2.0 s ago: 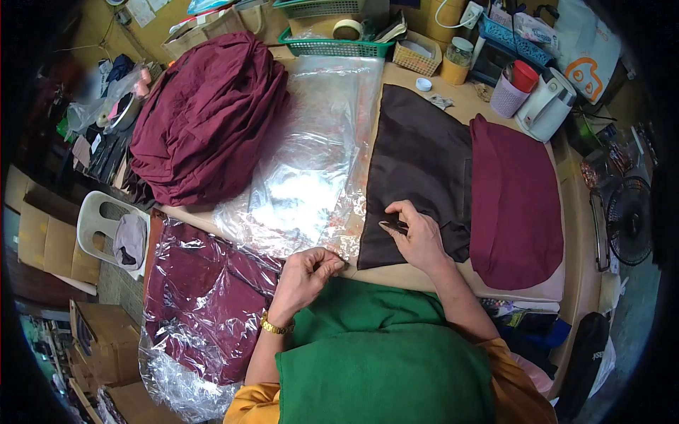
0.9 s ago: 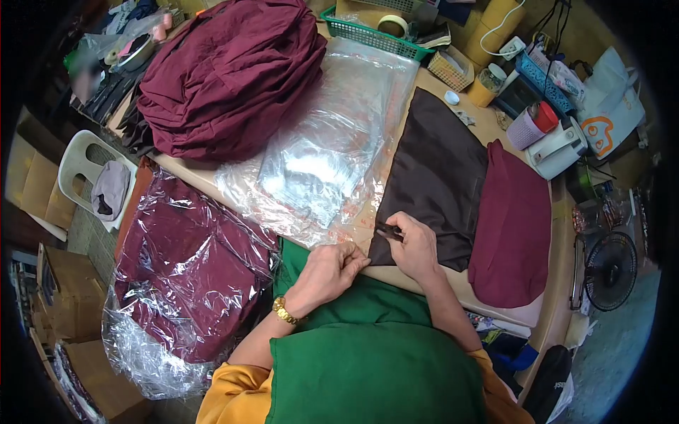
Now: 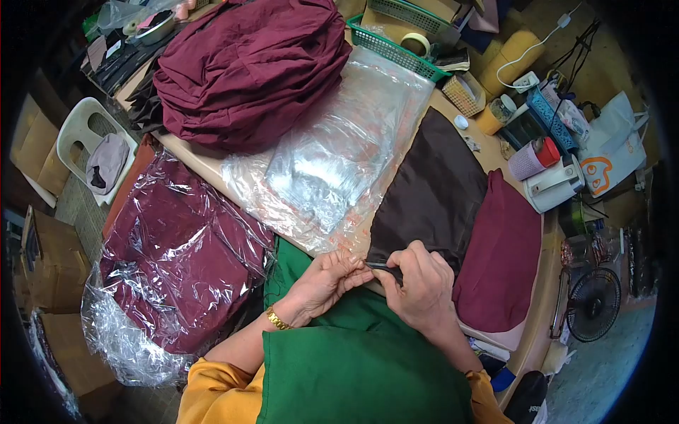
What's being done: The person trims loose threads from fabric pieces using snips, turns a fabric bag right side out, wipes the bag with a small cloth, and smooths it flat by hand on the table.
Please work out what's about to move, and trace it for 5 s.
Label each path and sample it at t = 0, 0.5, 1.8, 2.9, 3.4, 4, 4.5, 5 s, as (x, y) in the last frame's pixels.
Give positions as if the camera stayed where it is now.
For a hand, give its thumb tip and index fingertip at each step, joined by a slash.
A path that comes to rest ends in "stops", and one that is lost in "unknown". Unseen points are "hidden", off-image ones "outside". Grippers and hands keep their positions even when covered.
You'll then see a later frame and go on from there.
maroon fabric bag with dark lining: (458, 223) (460, 221) (461, 221) (470, 222) (482, 228) (479, 236) (467, 249) (463, 257)
black thread snips: (382, 267) (418, 241) (373, 257) (408, 242) (427, 230) (399, 230) (473, 247) (443, 170)
left hand: (354, 256)/(365, 265) (347, 246)/(352, 253) (348, 252)/(353, 257) (310, 232)/(307, 243) (387, 334)/(372, 324) (354, 270)/(343, 279) (322, 271)/(300, 281) (366, 309)/(354, 294)
right hand: (381, 271)/(394, 266) (402, 239)/(416, 225) (374, 263)/(390, 256) (407, 238)/(423, 229) (431, 230)/(436, 223) (421, 236)/(423, 231) (472, 254)/(485, 243) (444, 177)/(456, 171)

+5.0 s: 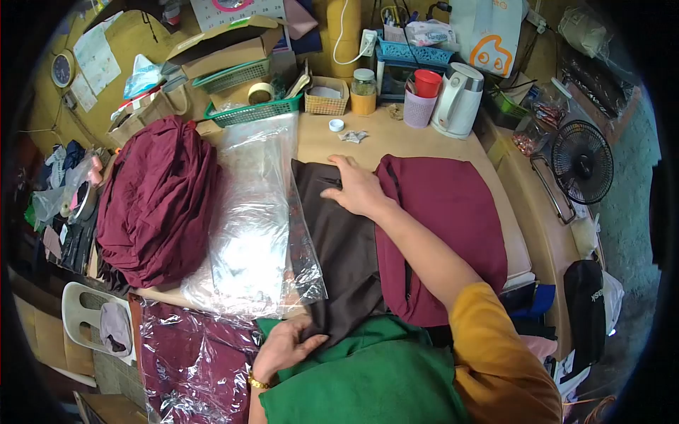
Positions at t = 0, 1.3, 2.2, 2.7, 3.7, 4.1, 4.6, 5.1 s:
maroon fabric bag with dark lining: (387, 244) (303, 221) (312, 224) (314, 222) (309, 223) stops
black thread snips: (333, 182) (431, 167) (431, 167) (431, 167) (413, 165) (430, 189) (396, 220) (403, 210)
left hand: (325, 337)/(311, 330) (361, 332)/(359, 323) (374, 278)/(364, 240) (392, 254)/(379, 217) (377, 219)/(378, 232) stops
right hand: (329, 192)/(337, 178) (390, 151)/(395, 151) (423, 227)/(435, 223) (412, 233)/(417, 230) (419, 171)/(420, 161) (420, 198)/(419, 189) (394, 235)/(402, 226) (396, 225)/(405, 217)

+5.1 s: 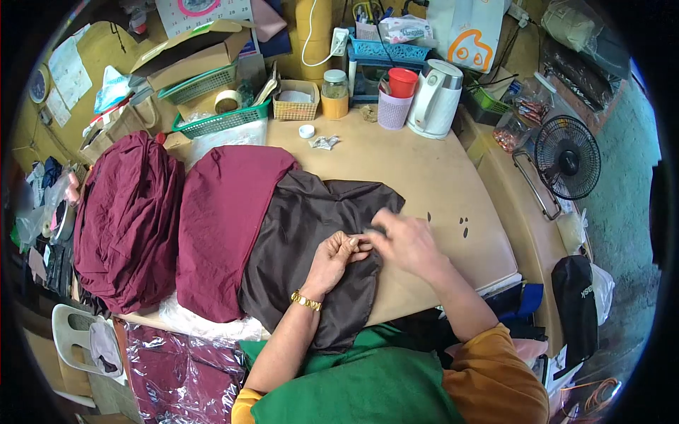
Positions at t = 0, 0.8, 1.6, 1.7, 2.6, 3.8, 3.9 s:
maroon fabric bag with dark lining: (276, 242) (277, 245) (270, 247) (269, 246) stops
black thread snips: (376, 231) (403, 218) (393, 235) (387, 236) (379, 252) (360, 263) (361, 264)
left hand: (352, 231)/(354, 249) (359, 251)/(354, 239) (357, 243)/(362, 240) (348, 240)/(353, 236) (340, 251)/(346, 249) (334, 254)/(338, 264) (338, 257)/(340, 266)
right hand: (371, 241)/(380, 231) (371, 229)/(373, 225) (367, 245)/(369, 231) (361, 247)/(365, 240) (355, 247)/(363, 246) (368, 259)/(378, 256) (370, 260)/(378, 259)

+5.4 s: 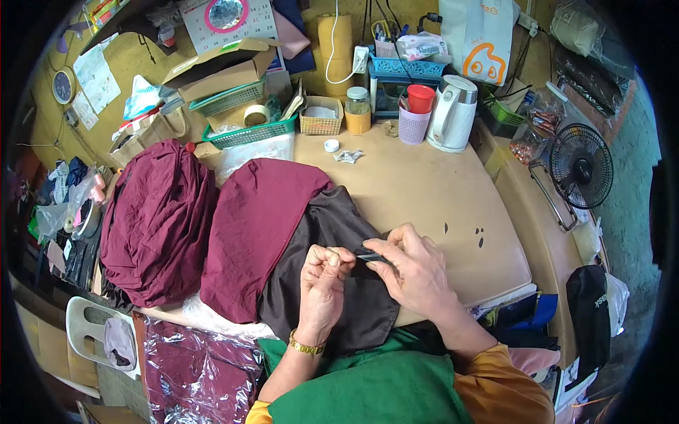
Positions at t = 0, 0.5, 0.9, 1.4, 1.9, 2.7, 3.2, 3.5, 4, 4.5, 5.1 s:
maroon fabric bag with dark lining: (291, 252) (289, 253) (289, 252) (290, 253) (292, 250) (295, 246) (318, 244) (329, 242) (326, 240) (322, 248) (316, 248)
black thread snips: (368, 254) (387, 257) (387, 254) (369, 260) (408, 230) (400, 242) (465, 170) (465, 208) (458, 284) (428, 225) (448, 224)
left hand: (333, 257)/(334, 261) (356, 265)/(351, 260) (345, 263)/(347, 269) (349, 264)/(351, 272) (336, 256)/(340, 264) (295, 246)/(298, 261) (339, 268)/(333, 282) (375, 275)/(361, 244) (369, 269)/(353, 238) (421, 265)/(408, 229) unknown
right hand: (376, 266)/(372, 244) (374, 264)/(383, 255) (375, 261)/(381, 248) (378, 269)/(373, 252) (387, 238)/(395, 239) (380, 239)/(391, 242) (453, 166)/(447, 164) (421, 239)/(422, 219) (454, 283)/(452, 278) (423, 228)/(429, 220) (446, 229)/(444, 219)

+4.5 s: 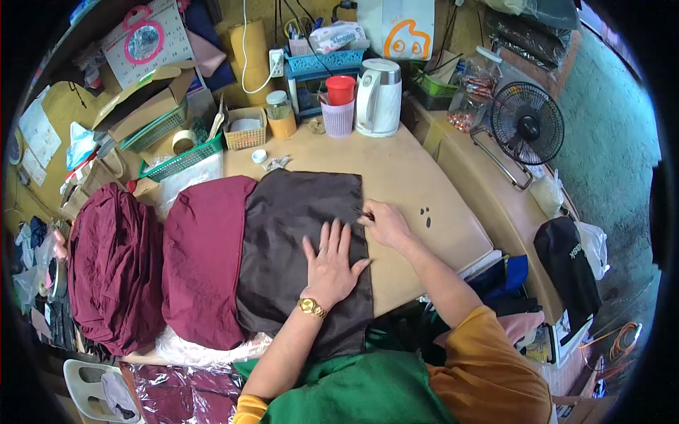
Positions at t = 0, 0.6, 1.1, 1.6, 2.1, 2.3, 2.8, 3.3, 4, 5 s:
maroon fabric bag with dark lining: (263, 263) (257, 264) (252, 265) (250, 269) (246, 273) (245, 273) (264, 261) (278, 260) (269, 286) (266, 289)
black thread snips: (367, 216) (386, 213) (359, 207) (330, 202) (411, 253) (427, 270) hidden hidden (311, 170) (313, 163)
right hand: (363, 221)/(367, 212) (385, 217)/(381, 208) (407, 320)/(400, 320) (317, 214)/(325, 210) (390, 272)/(394, 271) (411, 303)/(398, 307) (339, 221)/(327, 206) (334, 200)/(323, 189) (304, 181)/(315, 160) (320, 169)/(327, 165)

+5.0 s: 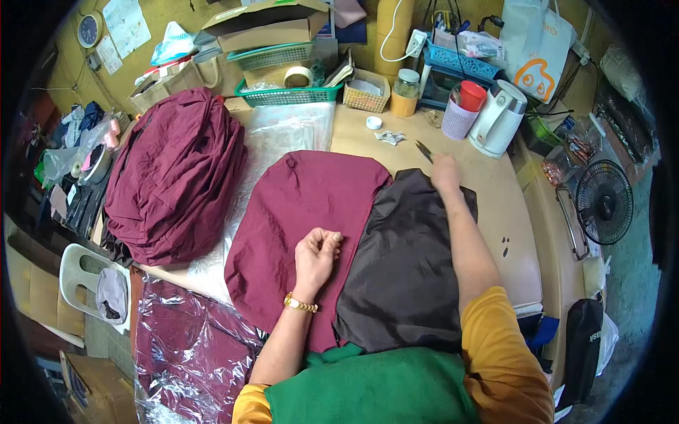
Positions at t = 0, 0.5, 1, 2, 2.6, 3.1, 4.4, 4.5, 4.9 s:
maroon fabric bag with dark lining: (348, 254) (348, 253) (345, 252) (341, 254) (345, 253) (348, 254) (319, 221) (332, 215) (340, 258)
black thread snips: (425, 152) (376, 197) (376, 210) hidden (434, 168) stops
left hand: (337, 232)/(339, 240) (349, 241)/(346, 239) (311, 222)/(317, 227) (229, 235)/(240, 253) (365, 283)/(338, 233) (359, 277)/(327, 237) (375, 302)/(363, 310) (357, 289)/(341, 301) (366, 296)/(359, 297)
right hand: (429, 161)/(436, 160) (380, 194)/(374, 199) (373, 210)/(381, 215) (365, 229)/(381, 226) (440, 195)/(449, 179) (437, 266)/(440, 256) (344, 234)/(346, 206) (343, 234)/(346, 205) (344, 264)/(343, 235)

